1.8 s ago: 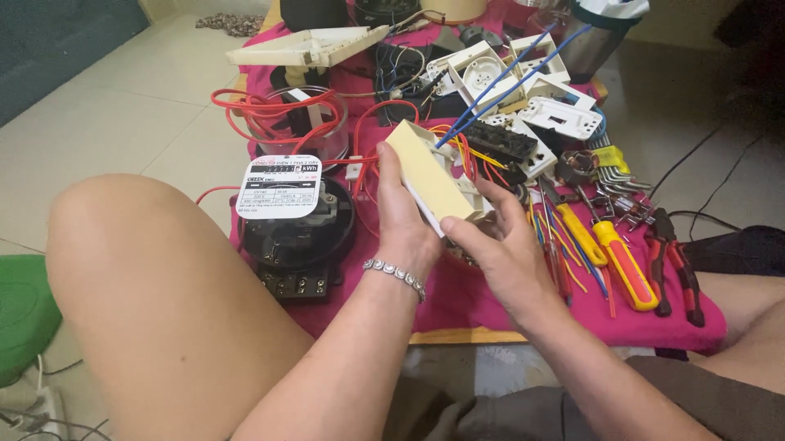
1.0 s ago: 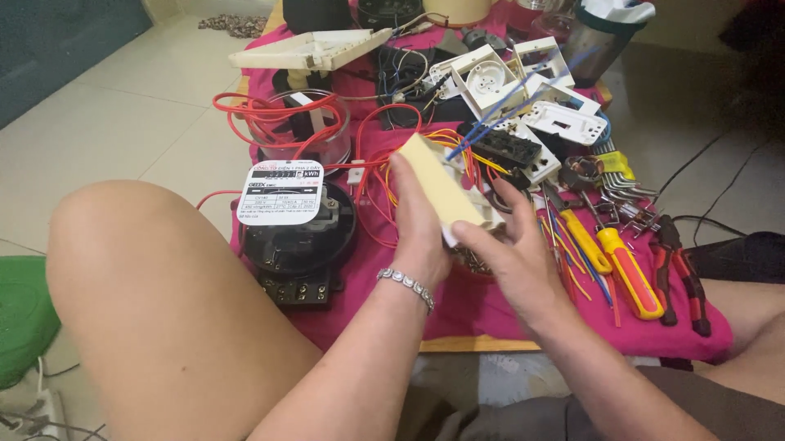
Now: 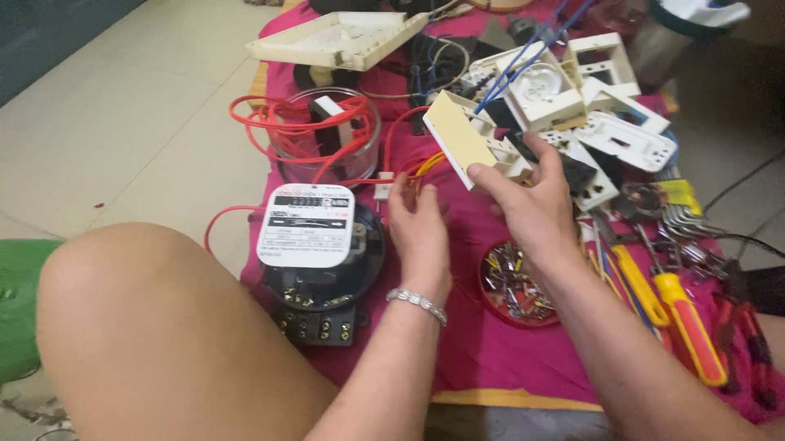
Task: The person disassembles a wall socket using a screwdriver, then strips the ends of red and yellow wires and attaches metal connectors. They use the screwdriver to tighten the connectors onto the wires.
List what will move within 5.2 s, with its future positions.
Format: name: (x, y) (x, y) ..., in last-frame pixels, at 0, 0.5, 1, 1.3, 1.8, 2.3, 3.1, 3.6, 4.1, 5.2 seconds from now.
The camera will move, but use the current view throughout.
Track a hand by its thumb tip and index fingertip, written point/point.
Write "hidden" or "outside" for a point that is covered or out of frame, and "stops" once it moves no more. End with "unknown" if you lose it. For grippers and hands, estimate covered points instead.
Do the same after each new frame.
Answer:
cream socket box with blue wires: (476, 142) (469, 142) (397, 129) stops
thin red wire: (379, 190) (379, 190) (379, 190) (379, 190) (379, 190) (467, 213) (441, 188) (435, 181) (453, 179) (454, 177)
looped yellow wire: (429, 164) (429, 164) (429, 164) (509, 137) (507, 145) (454, 158) (437, 160) (433, 181) (433, 184) (451, 158)
left hand: (429, 189)/(400, 175) (469, 204)/(442, 180) (445, 200)/(424, 178) (433, 199)/(424, 175) (449, 205)/(448, 184) (455, 181)/(453, 189) (444, 193)/(447, 194) (418, 162)/(431, 172) (439, 181)/(435, 187) (421, 157)/(451, 168)
right hand: (466, 169)/(527, 137) (451, 175)/(507, 140) (518, 178)/(512, 162) (541, 190)/(541, 194) (546, 171)/(537, 171) (477, 233)/(475, 234) (459, 209)/(464, 187) (461, 207)/(451, 199) (457, 183)/(455, 186) (483, 196)/(464, 172)

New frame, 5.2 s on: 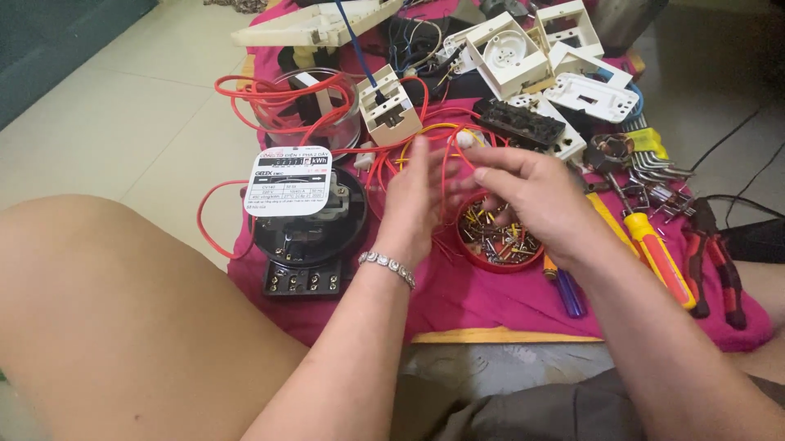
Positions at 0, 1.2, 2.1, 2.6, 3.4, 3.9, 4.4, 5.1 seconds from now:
thin red wire: (449, 157) (442, 152) (456, 172) (472, 184) (483, 197) (482, 205) (481, 194) (489, 200)
left hand: (418, 141)/(451, 152) (440, 158)/(435, 154) (438, 153)/(438, 155) (448, 161)/(444, 163) (449, 184)/(446, 183) (451, 189)/(448, 186) (452, 181)/(449, 180) (467, 187)/(463, 184)
right hand: (483, 179)/(463, 156) (483, 190)/(483, 191) (481, 174)/(478, 180) (515, 189)/(513, 185) (526, 212)/(520, 215) (526, 220)/(519, 224) (512, 209)/(506, 222) (517, 213)/(516, 218)

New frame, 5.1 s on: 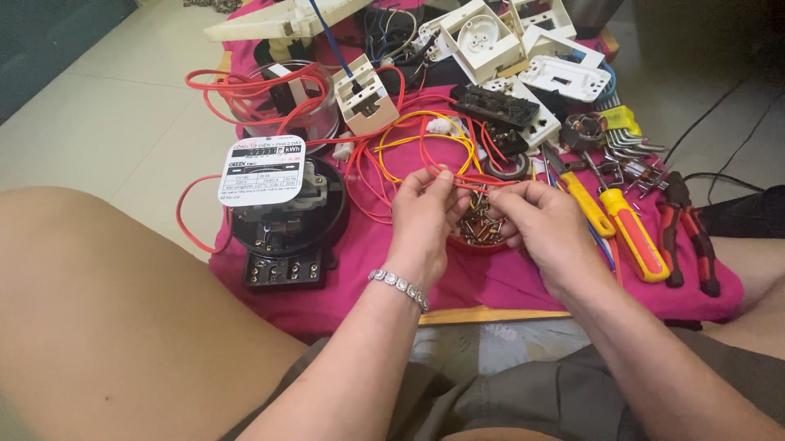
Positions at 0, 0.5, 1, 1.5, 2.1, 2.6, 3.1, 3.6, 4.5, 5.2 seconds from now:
thin red wire: (464, 181) (467, 179) (468, 177) (465, 176) (467, 176) (467, 175) (471, 165) (469, 175) (439, 214) (483, 173)
left hand: (445, 171)/(442, 170) (448, 170)/(447, 165) (447, 169)/(446, 164) (445, 169)/(442, 165) (450, 168)/(448, 163) (442, 167)/(439, 164) (452, 167)/(412, 148) (444, 185)/(459, 178) (420, 140)/(430, 140) (467, 160)/(463, 155)
right hand: (493, 195)/(493, 201) (500, 192)/(497, 198) (496, 194)/(498, 196) (494, 188)/(499, 197) (497, 195)/(499, 199) (537, 164)/(519, 172) (516, 164)/(513, 168) (526, 170)/(517, 166) (527, 167)/(516, 172) (515, 188)/(508, 184)

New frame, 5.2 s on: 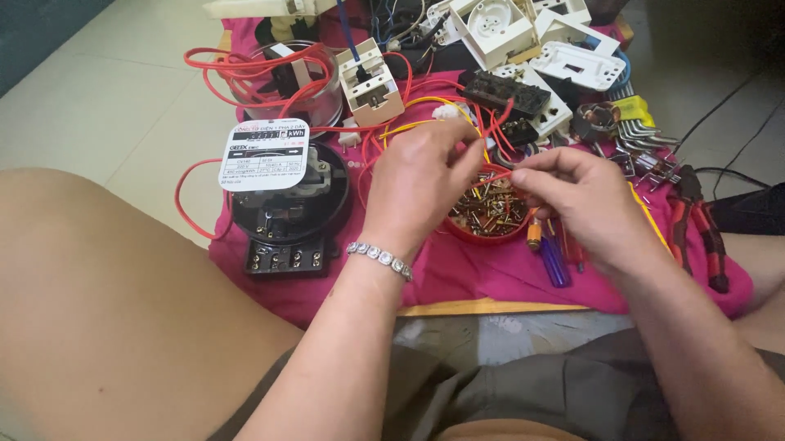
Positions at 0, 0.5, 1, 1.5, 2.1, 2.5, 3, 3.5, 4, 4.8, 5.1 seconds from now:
thin red wire: (491, 162) (489, 155) (495, 148) (497, 161) (492, 139) (491, 151) (496, 172) (498, 173) (497, 176) (475, 176) (482, 188)
left hand: (475, 148)/(471, 142) (475, 161)/(477, 143) (483, 167)/(488, 147) (466, 168)/(478, 109) (480, 160)/(492, 135) (478, 171)/(486, 152) (477, 190)/(491, 179) (488, 185)/(493, 179) (486, 195)/(491, 187) (472, 188)/(475, 182) (481, 205)/(483, 193)
right hand: (523, 178)/(515, 174) (526, 166)/(515, 165) (551, 157)/(534, 145) (552, 159)/(537, 155) (519, 168)/(511, 162) (555, 165)/(545, 144) (551, 166)/(544, 163) (524, 176)/(521, 171) (524, 175)/(520, 170) (511, 225)/(509, 226) (513, 225)/(510, 227)

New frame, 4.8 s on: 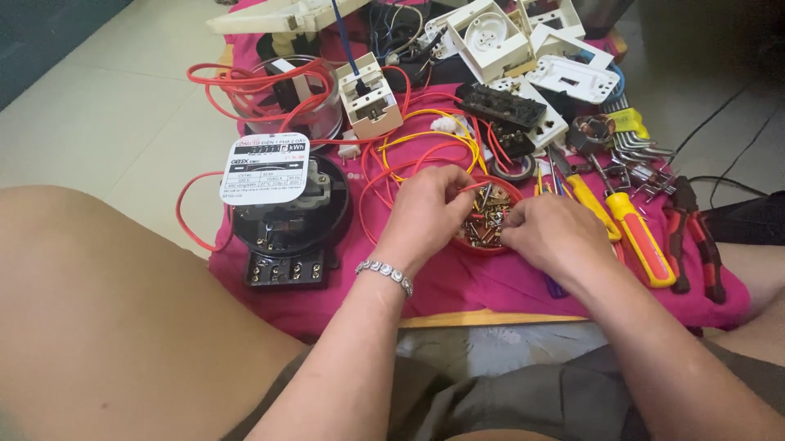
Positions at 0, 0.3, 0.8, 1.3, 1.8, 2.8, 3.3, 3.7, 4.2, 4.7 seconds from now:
thin red wire: (472, 187) (479, 199) (489, 199) (434, 155) (421, 166) (416, 157) (417, 155) (419, 157) (418, 159) (426, 165)
long screwdriver with clear red handle: hidden hidden hidden (564, 237) (589, 218) (536, 241) (538, 240) (543, 252) (539, 248) (535, 251)
left hand: (469, 199)/(472, 194) (478, 216)/(480, 204) (495, 219)/(500, 200) (442, 158)/(450, 152) (418, 156)/(427, 156) (419, 160)/(427, 162) (421, 159)/(430, 160) (429, 167)/(438, 169) (429, 166)/(437, 169) (444, 173)/(452, 178)
right hand: (508, 235)/(506, 236) (511, 235)/(508, 237) (507, 210)/(505, 219) (551, 223)/(574, 228) (602, 225)/(607, 227) (558, 257)/(541, 243) (564, 252)/(543, 248) (575, 256)/(534, 266) (562, 265)/(535, 254) (552, 264)/(532, 276)

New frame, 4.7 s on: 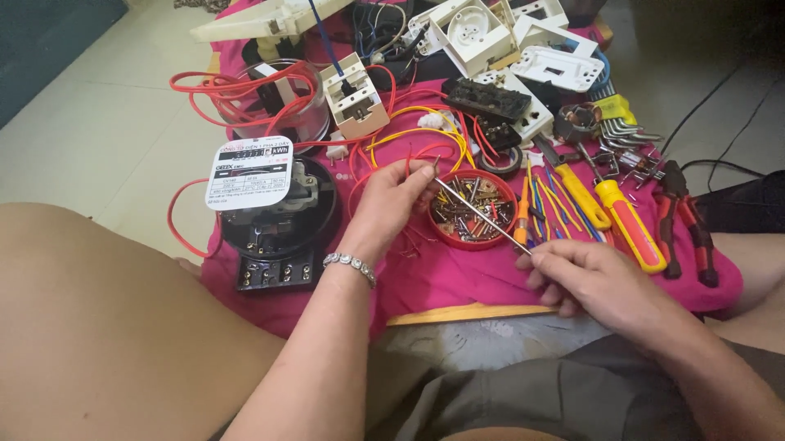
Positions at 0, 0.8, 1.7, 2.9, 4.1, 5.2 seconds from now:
thin red wire: (411, 164) (419, 163) (423, 164) (433, 167) (453, 173) (452, 166)
left hand: (429, 172)/(437, 176) (438, 173)/(448, 176) (442, 176)/(452, 178) (454, 186)/(461, 183) (477, 203)/(479, 200) (482, 194)/(485, 194)
right hand: (540, 259)/(521, 272) (532, 259)/(523, 259) (533, 254)/(523, 253) (533, 253)/(525, 244) (494, 193)/(490, 174) (538, 177)/(529, 182)

